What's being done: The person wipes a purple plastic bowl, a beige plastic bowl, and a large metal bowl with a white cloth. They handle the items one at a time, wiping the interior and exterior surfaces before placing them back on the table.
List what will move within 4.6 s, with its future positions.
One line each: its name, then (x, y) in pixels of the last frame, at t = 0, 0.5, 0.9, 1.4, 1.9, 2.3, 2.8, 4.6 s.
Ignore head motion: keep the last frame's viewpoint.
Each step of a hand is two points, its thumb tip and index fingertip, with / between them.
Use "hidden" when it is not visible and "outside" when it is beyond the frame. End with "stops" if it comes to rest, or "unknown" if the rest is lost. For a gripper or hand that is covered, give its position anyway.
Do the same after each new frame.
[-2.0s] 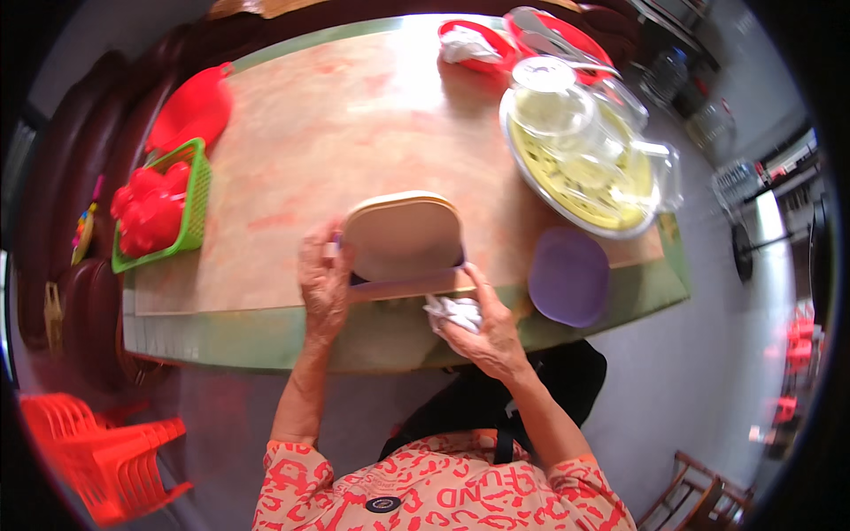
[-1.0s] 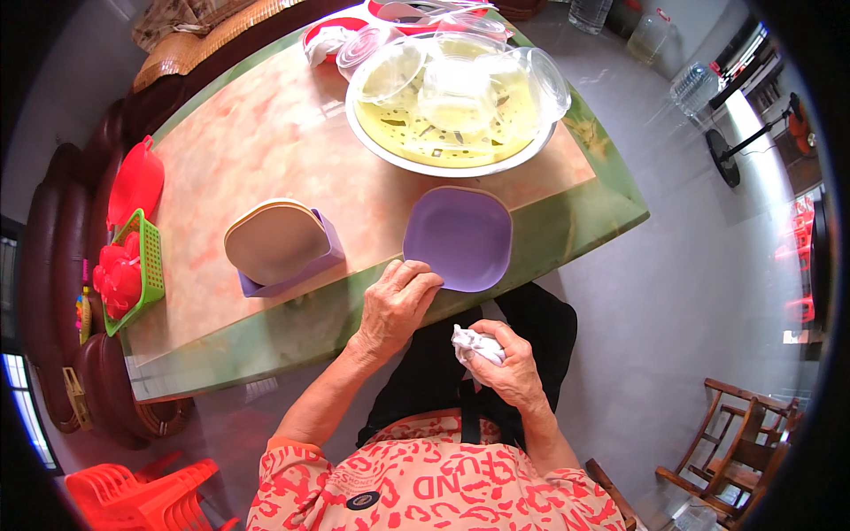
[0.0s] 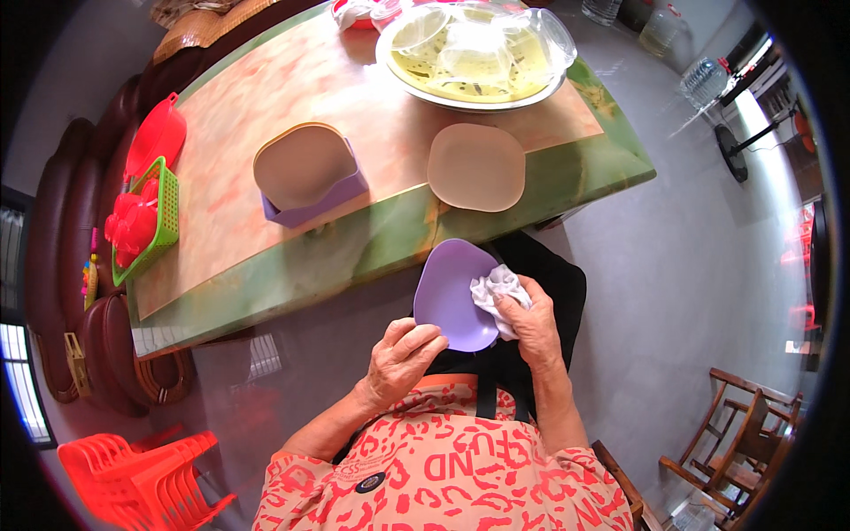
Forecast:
purple plastic bowl: (458, 296) (423, 281) (452, 283) (479, 296) (486, 293) (473, 286) (474, 282) (456, 287)
white cloth: (501, 295) (476, 261) (471, 266) (484, 250) (444, 257) (428, 275) (442, 247) (467, 238)
left hand: (435, 349)/(444, 340) (405, 301)/(414, 275) (433, 297)/(433, 262) (426, 283)/(466, 267) (407, 285)/(447, 261) (388, 276)/(440, 257) (413, 274)/(439, 246) (399, 265)/(438, 250)
right hand: (497, 296)/(503, 281) (472, 271)/(487, 244) (469, 296)/(468, 258) (474, 275)/(482, 239) (445, 290)/(447, 251) (436, 310)/(430, 272) (454, 253)/(463, 227) (473, 251)/(474, 226)

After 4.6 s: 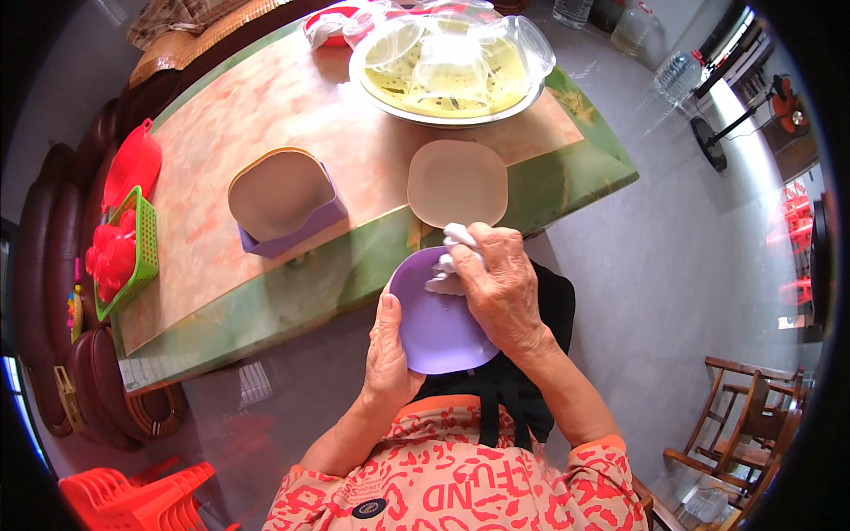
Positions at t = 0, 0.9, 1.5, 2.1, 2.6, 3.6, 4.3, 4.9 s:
purple plastic bowl: (445, 309) (444, 310) (438, 306) (439, 308) (422, 303) (417, 314) (424, 313) (430, 322)
white cloth: (453, 259) (434, 291) (459, 337) (413, 346) (422, 350) (423, 362) (427, 360) (460, 344)
left hand: (384, 292)/(423, 273) (383, 294)/(425, 277) (368, 291)/(412, 274) (368, 293)/(412, 284) (359, 342)/(415, 304) (341, 316)/(412, 279) (367, 312)/(421, 277) (357, 278)/(430, 276)
right hand: (460, 272)/(459, 246) (446, 305)/(438, 277) (476, 351)/(480, 341) (424, 374)/(420, 356) (425, 372)/(420, 349) (431, 387)/(427, 365) (440, 385)/(428, 365) (472, 372)/(459, 350)

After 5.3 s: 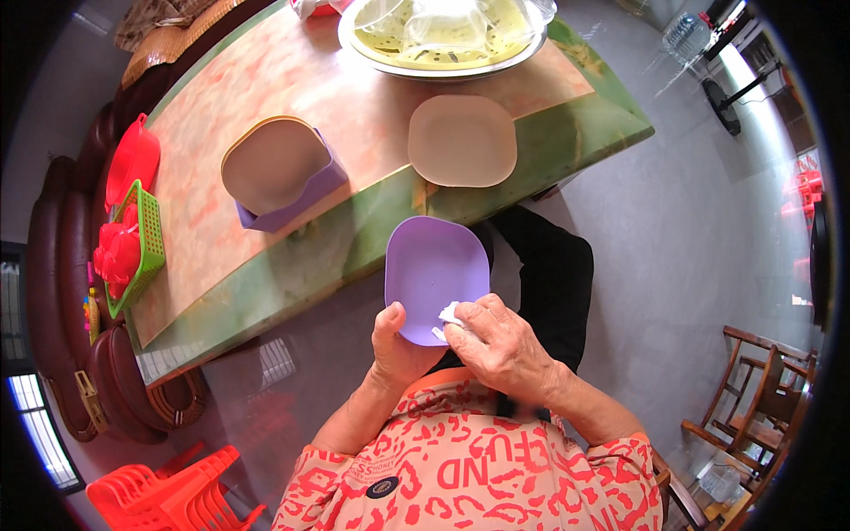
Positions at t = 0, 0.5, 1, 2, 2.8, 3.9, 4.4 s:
purple plastic bowl: (437, 280) (445, 295) (453, 298) (452, 291) (457, 288) (450, 297) (439, 285)
white cloth: (449, 319) (475, 284) (494, 287) (458, 258) (412, 272) (446, 233) (492, 268)
left hand: (393, 301)/(444, 268) (406, 299)/(455, 269) (415, 303)/(467, 273) (399, 286)/(455, 261) (377, 288)/(434, 259) (416, 312)/(452, 257) (397, 312)/(448, 252)
right hand: (464, 350)/(454, 325) (489, 301)/(480, 281) (501, 304)/(496, 283) (465, 278)/(467, 251) (418, 308)/(407, 266) (465, 248)/(459, 206) (493, 272)/(488, 255)

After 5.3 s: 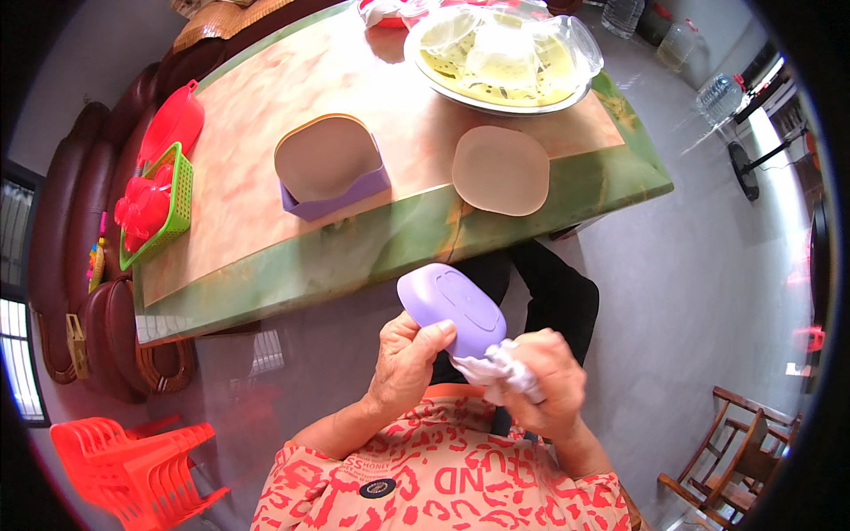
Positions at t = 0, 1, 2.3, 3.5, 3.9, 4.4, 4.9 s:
purple plastic bowl: (452, 309) (468, 293) (470, 306) (472, 308) (473, 302) (465, 305) (456, 293)
white cloth: (501, 370) (476, 297) (470, 292) (517, 289) (433, 304) (514, 278) (466, 287)
left hand: (447, 319)/(460, 306) (462, 342)/(467, 312) (459, 350)/(459, 316) (472, 347)/(476, 323) (459, 342)/(458, 317) (461, 337)/(463, 299) (406, 301)/(444, 279)
right hand: (494, 377)/(511, 346) (469, 309)/(472, 286) (471, 302)/(475, 278) (506, 274)/(510, 257) (443, 313)/(447, 291) (497, 283)/(524, 248) (468, 309)/(472, 282)

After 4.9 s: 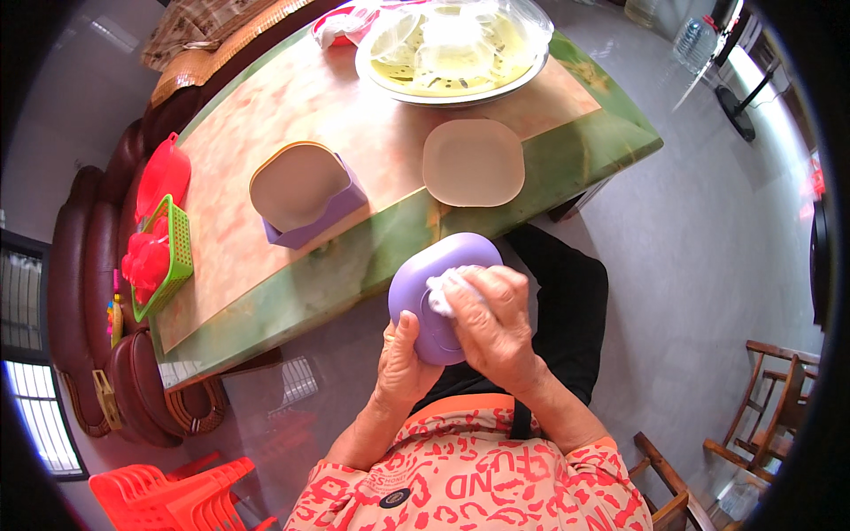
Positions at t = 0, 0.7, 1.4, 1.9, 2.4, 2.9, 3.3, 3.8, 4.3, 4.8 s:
purple plastic bowl: (446, 296) (443, 299) (449, 311) (444, 322) (449, 307) (437, 301) (448, 303) (451, 286) (446, 280) (449, 303)
white cloth: (450, 289) (482, 271) (478, 269) (450, 288) (519, 281) (505, 304) (490, 267) (475, 338) (480, 320) (475, 272)
left hand: (395, 312)/(434, 283) (407, 325)/(434, 282) (460, 348)/(454, 316) (459, 354)/(447, 314) (437, 347)/(431, 300) (423, 331)/(418, 285) (430, 328)/(432, 279) (428, 310)/(430, 269) (425, 301)/(428, 265) (442, 317)/(440, 272)
right hand: (458, 311)/(453, 283) (476, 282)/(481, 258) (478, 285)/(475, 258) (460, 308)/(451, 278) (506, 295)/(514, 265) (499, 328)/(497, 299) (491, 285)/(481, 257) (472, 367)/(464, 343) (480, 345)/(469, 326) (482, 295)/(470, 268)

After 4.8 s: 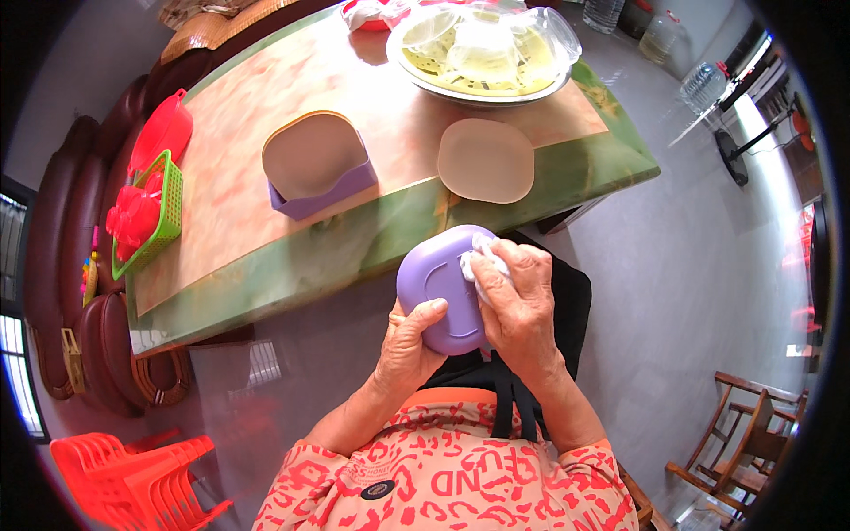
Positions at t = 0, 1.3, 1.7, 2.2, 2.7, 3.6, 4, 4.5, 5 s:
purple plastic bowl: (452, 289) (468, 296) (463, 302) (431, 263) (473, 272) (434, 288) (452, 298) (449, 297) (434, 294)
white cloth: (482, 262) (422, 298) (486, 256) (503, 310) (507, 340) (435, 305) (417, 270) (393, 275) (453, 249)
left hand: (445, 301)/(444, 259) (385, 283)/(455, 273) (432, 292)/(452, 271) (365, 260)/(408, 239) (423, 293)/(425, 256) (368, 290)/(427, 270) (387, 291)/(442, 268) (381, 293)/(431, 263) (382, 299)/(436, 272)
right hand: (485, 284)/(479, 257) (445, 326)/(431, 297) (485, 280)/(479, 248) (496, 321)/(492, 304) (471, 336)/(480, 309) (440, 325)/(435, 301) (425, 282)/(422, 259) (403, 298)/(395, 275) (459, 275)/(461, 245)

